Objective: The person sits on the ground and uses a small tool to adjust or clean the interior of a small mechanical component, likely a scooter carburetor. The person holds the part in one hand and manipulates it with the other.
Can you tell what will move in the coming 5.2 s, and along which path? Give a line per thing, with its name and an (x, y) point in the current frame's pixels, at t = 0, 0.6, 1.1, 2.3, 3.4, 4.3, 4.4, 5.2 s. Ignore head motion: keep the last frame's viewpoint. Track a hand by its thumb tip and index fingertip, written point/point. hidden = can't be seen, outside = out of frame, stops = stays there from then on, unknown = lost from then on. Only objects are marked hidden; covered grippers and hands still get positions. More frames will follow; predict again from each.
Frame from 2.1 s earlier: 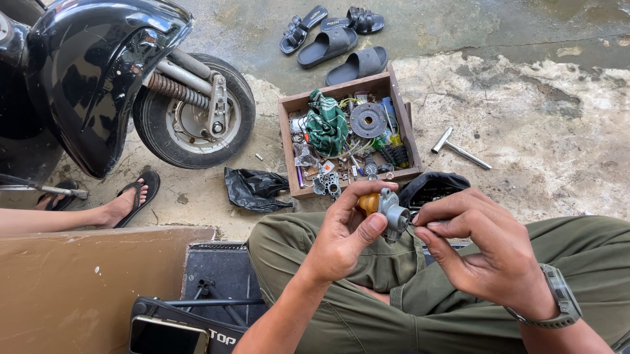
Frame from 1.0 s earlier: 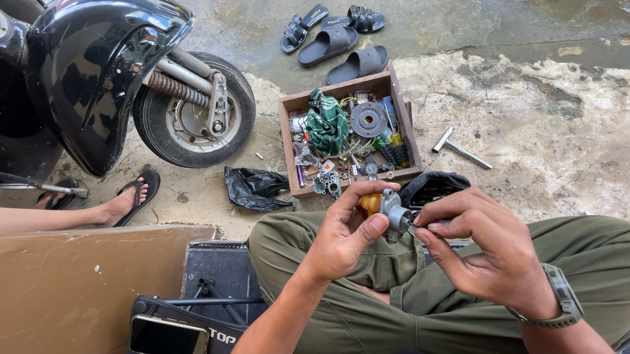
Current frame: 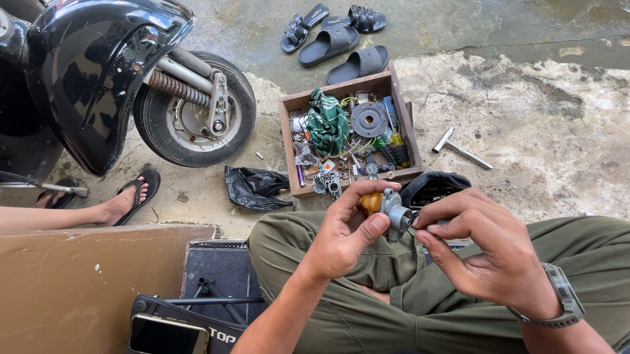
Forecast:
right hand: (422, 235)/(440, 238) (421, 235)/(442, 240) (421, 230)/(439, 234) (419, 222)/(439, 230) (418, 225)/(437, 233) (417, 232)/(435, 237) (419, 223)/(437, 231) (417, 229)/(437, 235)

